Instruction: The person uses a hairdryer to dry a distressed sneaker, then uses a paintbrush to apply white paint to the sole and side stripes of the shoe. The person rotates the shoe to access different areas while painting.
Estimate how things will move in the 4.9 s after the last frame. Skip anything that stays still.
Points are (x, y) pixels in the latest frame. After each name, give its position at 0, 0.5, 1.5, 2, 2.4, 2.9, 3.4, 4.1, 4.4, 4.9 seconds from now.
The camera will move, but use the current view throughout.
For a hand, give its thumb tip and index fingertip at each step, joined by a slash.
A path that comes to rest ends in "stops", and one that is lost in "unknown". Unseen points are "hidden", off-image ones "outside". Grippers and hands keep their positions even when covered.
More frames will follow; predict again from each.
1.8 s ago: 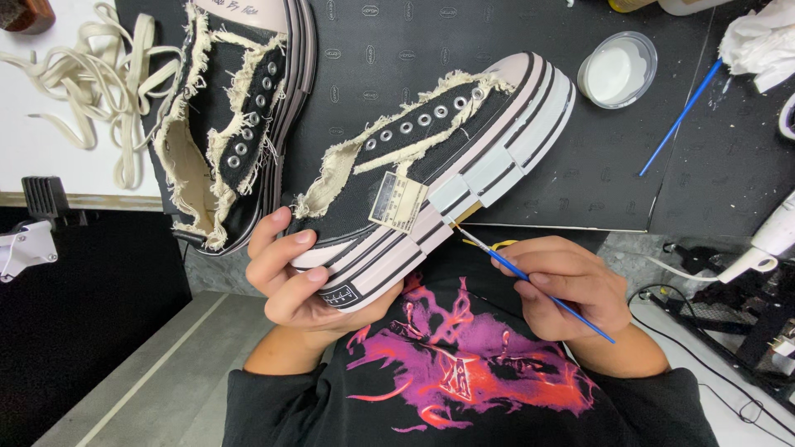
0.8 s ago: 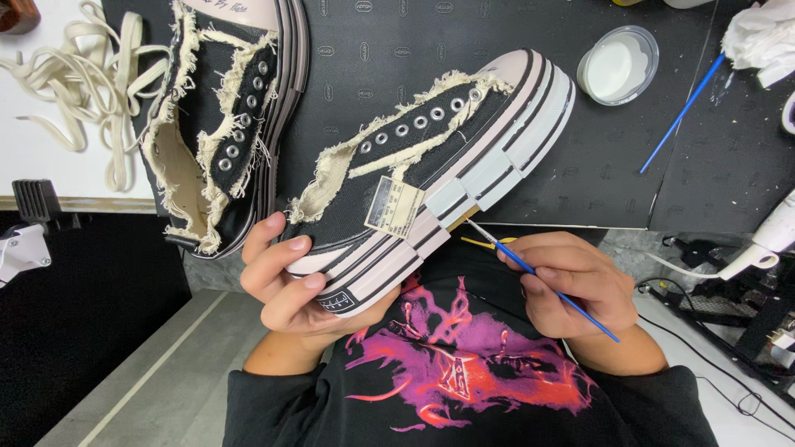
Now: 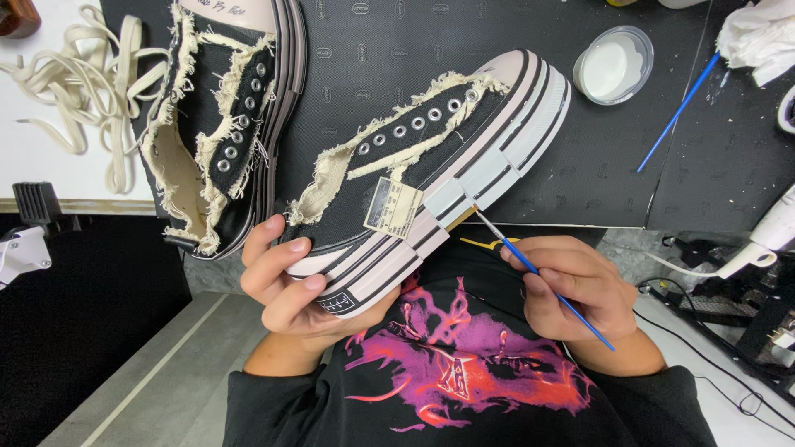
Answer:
blue-handled paintbrush: (543, 278) (527, 287) (514, 283) (508, 293) (502, 300) (648, 245) (682, 128) (643, 268) (552, 286) (545, 283)
right hand: (526, 266)/(547, 262) (505, 270)/(531, 278) (497, 263)/(512, 276) (489, 274)/(505, 285) (480, 281)/(493, 290) (626, 232)/(650, 226) (670, 96)/(669, 109) (664, 251)/(664, 243) (546, 289)/(551, 263) (536, 282)/(542, 260)

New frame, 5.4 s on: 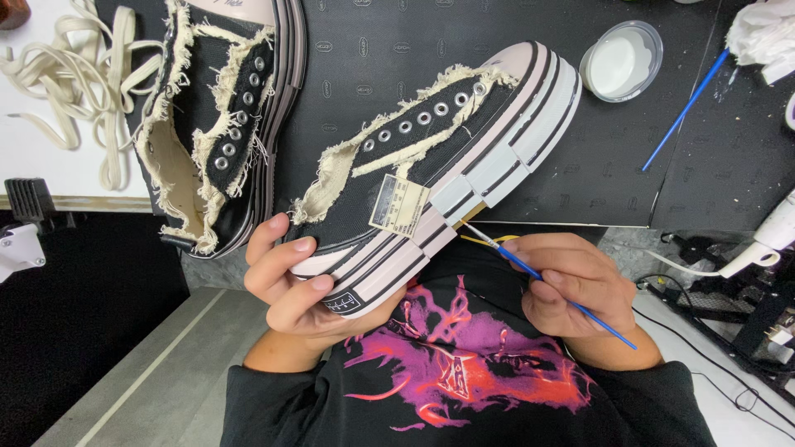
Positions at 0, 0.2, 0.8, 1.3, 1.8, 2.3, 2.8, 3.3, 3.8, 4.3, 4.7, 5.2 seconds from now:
blue-handled paintbrush: (549, 286) (549, 286) (544, 288) (548, 285) (546, 289) (541, 289) (534, 300) (535, 300) (552, 293) (702, 159) (692, 120) (708, 115)
left hand: (404, 266)/(321, 280) (403, 263)/(321, 279) (402, 267)/(323, 278) (401, 265)/(324, 279) (402, 268)/(323, 280) (401, 265)/(324, 281) (401, 267)/(323, 281) (400, 266)/(322, 280) (397, 262)/(321, 279) (394, 256)/(315, 278) (390, 270)/(312, 262) (404, 330)/(350, 213)
right hand: (537, 281)/(550, 266) (538, 285)/(551, 266) (532, 286)/(548, 271) (537, 282)/(559, 270) (518, 268)/(545, 268) (520, 270)/(546, 277) (504, 288)/(532, 288) (503, 284)/(529, 284) (539, 293)/(561, 284) (695, 135)/(705, 137) (678, 103)/(675, 113) (695, 94)/(696, 101)

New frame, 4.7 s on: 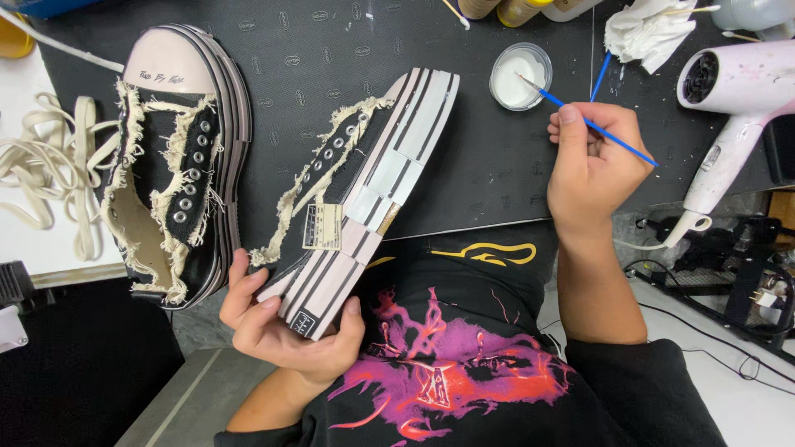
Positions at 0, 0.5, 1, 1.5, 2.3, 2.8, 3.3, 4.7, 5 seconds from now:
black frayed sneaker with tag and partly white-painted sole: (354, 205) (377, 215) (423, 218) (406, 213) (391, 217) (395, 218) (399, 218) stops
blue-handled paintbrush: (586, 120) (600, 114) (625, 124) (617, 191) (539, 235) (536, 231) (543, 234) stops
left hand: (352, 294)/(272, 297) (374, 349)/(307, 248) (358, 279)/(344, 213) (370, 287)/(335, 201) (379, 286)/(337, 218) (386, 289)/(346, 223) (389, 291)/(349, 224) stops
right hand: (571, 108)/(572, 117) (585, 99)/(588, 104) (629, 101)/(625, 108) (641, 185)/(614, 202) (546, 229)/(537, 233) (537, 225)/(531, 233) (542, 228)/(533, 236) (545, 217)/(541, 221) (544, 221)/(539, 225)

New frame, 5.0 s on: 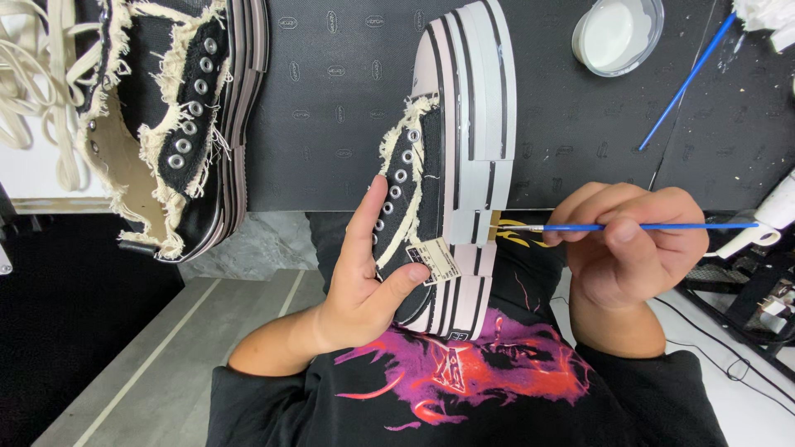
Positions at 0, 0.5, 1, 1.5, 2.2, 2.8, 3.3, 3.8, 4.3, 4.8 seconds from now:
blue-handled paintbrush: (625, 227) (623, 231) (622, 233) (620, 241) (623, 237) (628, 250) (625, 239) stops
right hand: (628, 216)/(615, 217) (626, 225)/(618, 220) (619, 230)/(612, 223) (618, 237)/(613, 227) (623, 232)/(618, 227) (625, 243)/(617, 238) (623, 234)/(617, 233) stops

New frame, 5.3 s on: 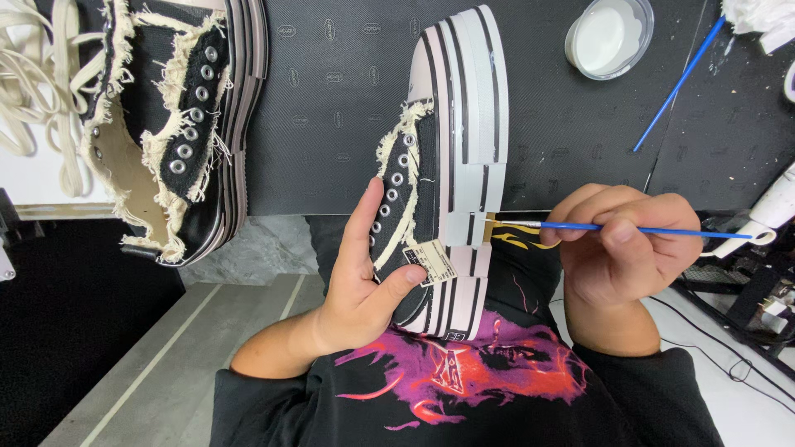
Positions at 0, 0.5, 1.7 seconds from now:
blue-handled paintbrush: (619, 228) (619, 231) (700, 112)
left hand: (418, 271)/(380, 185) (419, 269)/(381, 183) (403, 254)/(361, 176)
right hand: (625, 220)/(615, 217) (624, 226)/(616, 220) (672, 126)/(679, 93)

